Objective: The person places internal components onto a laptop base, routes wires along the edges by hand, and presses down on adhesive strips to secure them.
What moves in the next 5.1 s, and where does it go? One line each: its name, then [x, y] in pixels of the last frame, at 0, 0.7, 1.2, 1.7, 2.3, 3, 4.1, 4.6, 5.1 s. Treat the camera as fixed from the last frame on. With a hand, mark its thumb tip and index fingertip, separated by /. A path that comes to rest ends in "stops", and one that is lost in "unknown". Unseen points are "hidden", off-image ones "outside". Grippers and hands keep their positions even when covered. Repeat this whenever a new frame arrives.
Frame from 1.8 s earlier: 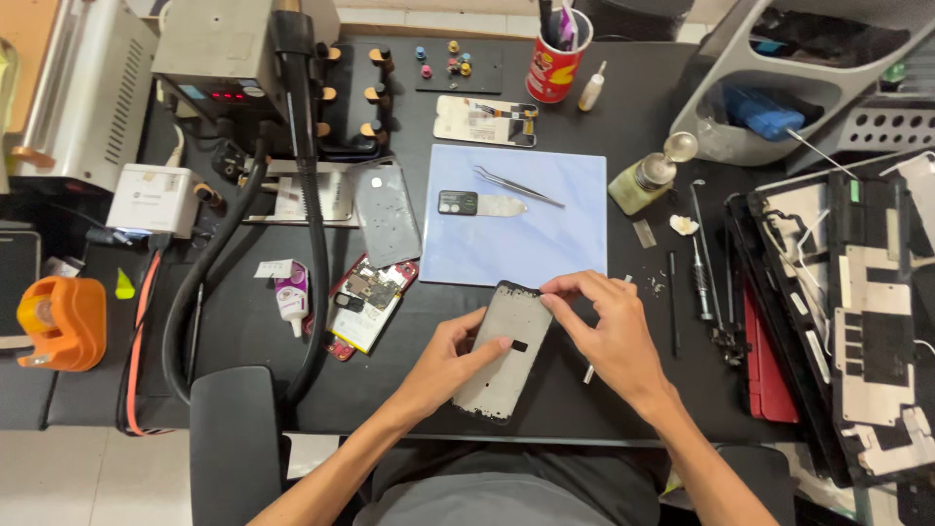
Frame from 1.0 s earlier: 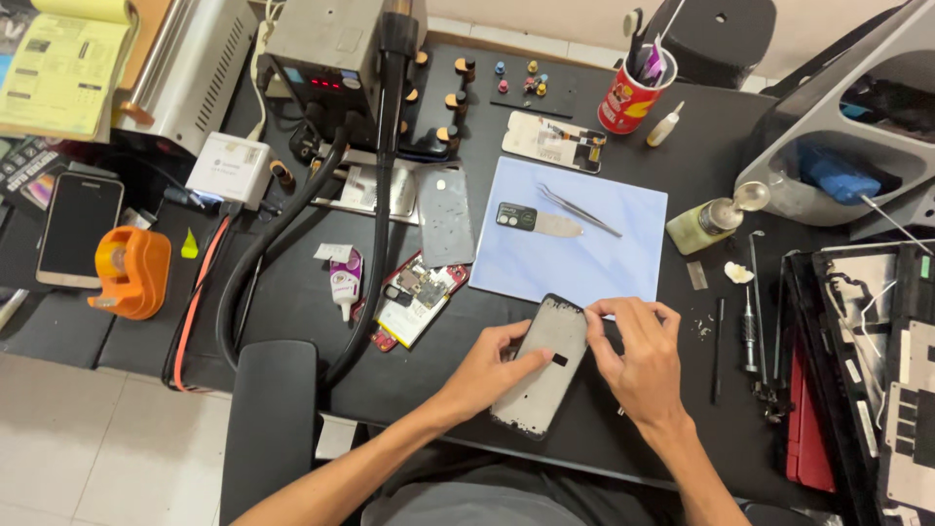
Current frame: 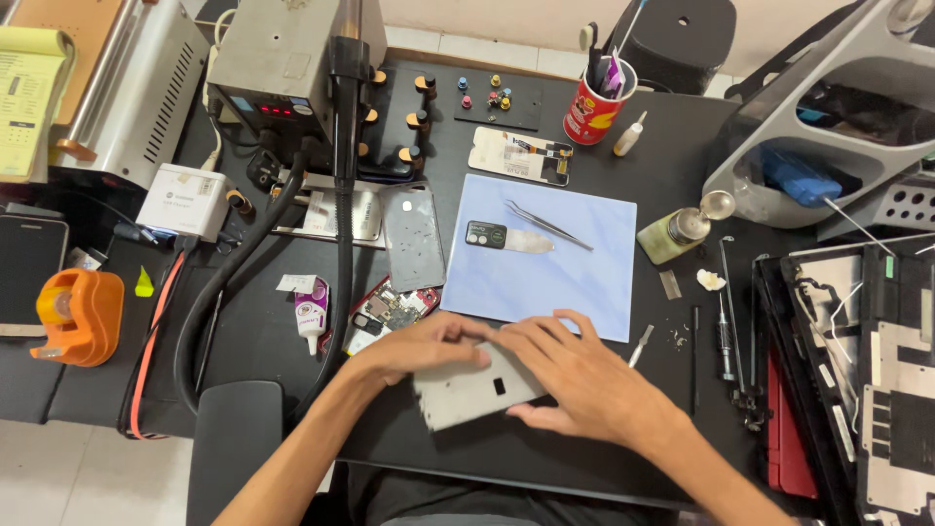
silver-backed phone screen: [479, 384] [501, 146] [501, 149] [511, 143] [511, 143] [511, 143] hidden hidden hidden
gray phone back cover: [413, 237] [413, 237] [413, 237] [409, 229] [405, 237] [475, 216] [504, 164] [525, 154] [525, 154]
opened red phone body: [387, 314] [387, 314] [387, 314] [391, 305] [390, 310] [392, 320] [406, 244] [420, 219] [415, 222]
left hand: [486, 364]/[508, 355] [497, 334]/[515, 316] [449, 328]/[431, 293] [416, 325]/[389, 265] [403, 329]/[391, 273] [406, 339]/[388, 274] [435, 251]/[417, 221] [464, 229]/[439, 188] [585, 293]/[578, 261]
right hand: [515, 417]/[501, 337] [522, 181]/[536, 119] [515, 177]/[530, 121] [425, 233]/[437, 213] [425, 233]/[436, 212] [501, 210]/[495, 193] [533, 150]/[516, 139] [589, 269]/[586, 257] [865, 445]/[896, 431]

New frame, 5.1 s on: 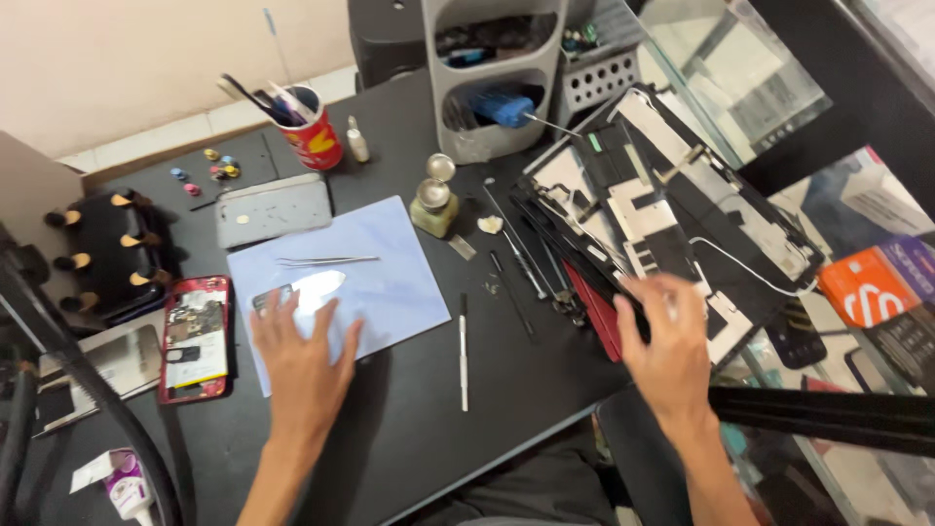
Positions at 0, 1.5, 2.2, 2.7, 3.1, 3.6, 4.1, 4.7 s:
narrow black and silver laptop access panel: [650, 234] [779, 194] [722, 189] [649, 191] [630, 234] stops
black laptop lid shell with foil lining: [669, 226] [631, 237] [566, 353] [480, 390] [390, 389] [376, 420] [383, 425] [376, 433]
white antenna wire: [745, 267] [697, 264] [622, 382] [541, 419] [449, 378] [419, 394] [404, 404] [404, 419]
thin black antenna wire: hidden hidden hidden [573, 365] [425, 344] [287, 417] [277, 436] [275, 443]
left hand: [354, 324]/[329, 300] [582, 234]/[587, 225] [445, 346]/[457, 328] [355, 434]/[369, 408] [292, 496]/[302, 462] outside/[326, 512] outside [348, 338]/[355, 327]
right hand: [616, 303]/[626, 279] [747, 263]/[806, 240] [723, 243]/[753, 212] [649, 240]/[677, 205] [548, 288]/[537, 256] [439, 346]/[442, 280] [434, 345]/[433, 284] [443, 340]/[445, 289]

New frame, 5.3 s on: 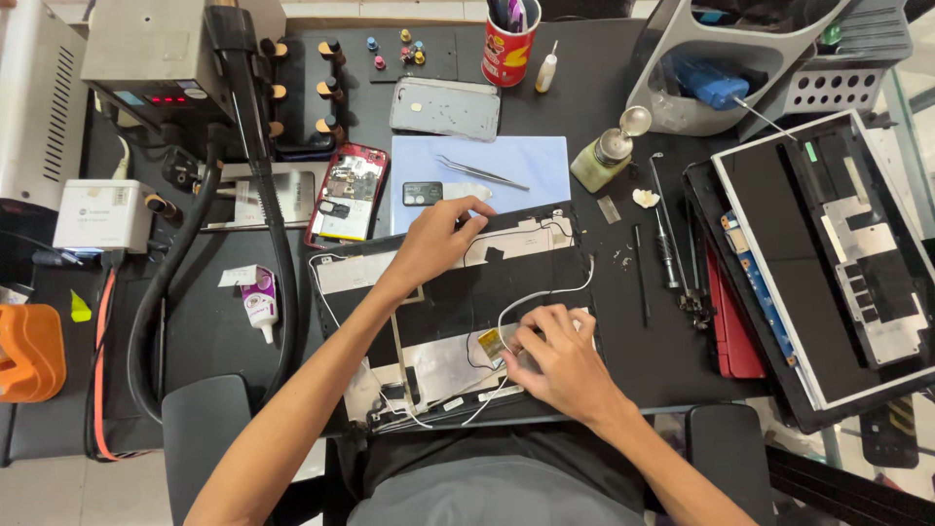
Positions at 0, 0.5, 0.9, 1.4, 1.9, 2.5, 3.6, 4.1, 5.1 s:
white antenna wire: [505, 333] [538, 401] [544, 402] [575, 403] [691, 385] [691, 385] [719, 393] [715, 408] [676, 434]
left hand: [482, 221]/[487, 213] [472, 223]/[482, 202] [487, 233]/[488, 208] [487, 225]/[488, 204] [491, 237]/[496, 217] [483, 235]/[485, 213] [644, 424]/[638, 406] [635, 460]/[644, 449] [631, 471]/[654, 454]
right hand: [509, 361]/[521, 348] [572, 498]/[592, 499] [537, 396]/[543, 354] [604, 382]/[588, 356] outside [701, 403]/[706, 379] [645, 365]/[647, 346] [663, 323]/[661, 321] [600, 361]/[604, 357]

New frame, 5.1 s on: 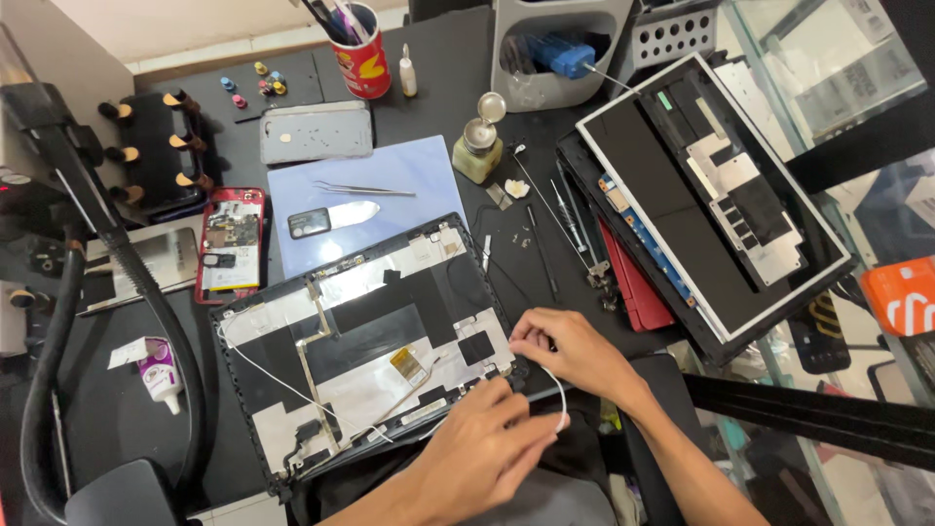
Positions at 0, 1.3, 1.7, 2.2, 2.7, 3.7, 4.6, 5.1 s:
black laptop lid shell with foil lining: [368, 351] [368, 351] [367, 347] [355, 357] [368, 376] [364, 385] [354, 382] [355, 382]
white antenna wire: [561, 402] [494, 407] stops
thin black antenna wire: [511, 278] hidden hidden hidden hidden hidden hidden [446, 216]
left hand: [546, 445]/[562, 423] outside [445, 448]/[473, 428] [393, 258]/[390, 234] [402, 274]/[410, 264] [399, 271]/[404, 259] [389, 254]/[390, 255] [391, 248]/[366, 263]
right hand: [513, 344]/[519, 339] [468, 229]/[468, 212] [439, 240]/[444, 204] [447, 248]/[443, 223] [440, 256]/[433, 226] [418, 259]/[417, 247] [426, 259]/[420, 241] [414, 277]/[402, 252]

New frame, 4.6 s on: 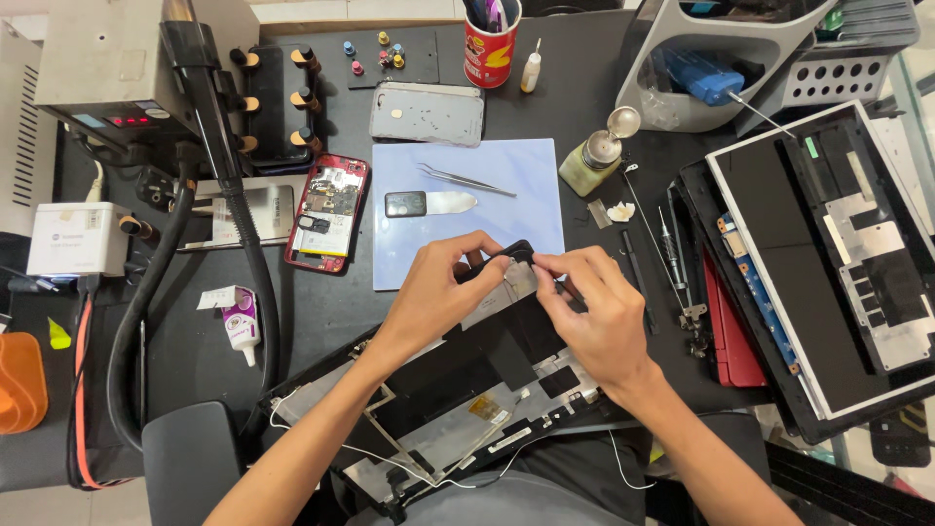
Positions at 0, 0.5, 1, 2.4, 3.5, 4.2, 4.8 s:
black laptop lid shell with foil lining: [438, 383] [443, 384] [449, 369] [495, 370] stops
thin black antenna wire: hidden [571, 234] [554, 237] [519, 211] [528, 217] [512, 215] [514, 212]
left hand: [503, 262]/[499, 261] [507, 257]/[475, 266] [478, 224]/[479, 214] [422, 260]/[437, 238] [430, 256]/[431, 248] [440, 256]/[415, 256] [447, 257]/[438, 238]
right hand: [541, 275]/[542, 257] [526, 292]/[524, 266] [533, 284]/[527, 256] [482, 271]/[484, 256] [464, 283]/[454, 255] [476, 271]/[473, 251] [498, 264]/[492, 241]

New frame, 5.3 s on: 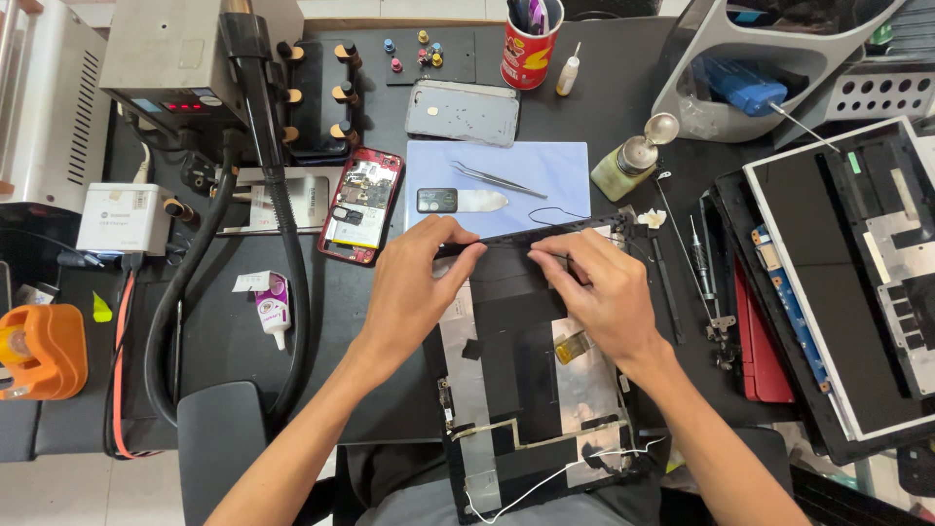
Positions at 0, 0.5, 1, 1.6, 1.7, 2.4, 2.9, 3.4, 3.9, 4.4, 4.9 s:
black laptop lid shell with foil lining: [538, 373] [537, 373] [527, 377] [526, 381] [524, 381] [506, 380] [497, 374] [484, 371] [487, 372] [481, 365] [493, 377]
thin black antenna wire: [544, 213] [545, 209] [545, 210] [540, 212] [542, 213] [512, 237] [545, 253] [574, 270] [621, 269] [546, 294] [546, 294]
left hand: [481, 248]/[468, 240] [480, 250]/[470, 241] [486, 248]/[461, 244] [500, 256]/[478, 251] [500, 254]/[476, 250] [494, 250]/[460, 232] [490, 246]/[484, 235] [480, 244]/[478, 231] [478, 245]/[477, 231] [469, 240]/[466, 227] [494, 254]/[491, 238]
right hand: [537, 260]/[540, 245] [537, 261]/[543, 248] [523, 268]/[529, 251] [536, 255]/[536, 237] [535, 259]/[535, 241] [557, 267]/[560, 250] [590, 282]/[600, 273] [639, 302]/[631, 309] [649, 267]/[629, 288] [652, 316]/[642, 305] [571, 323]/[588, 285]

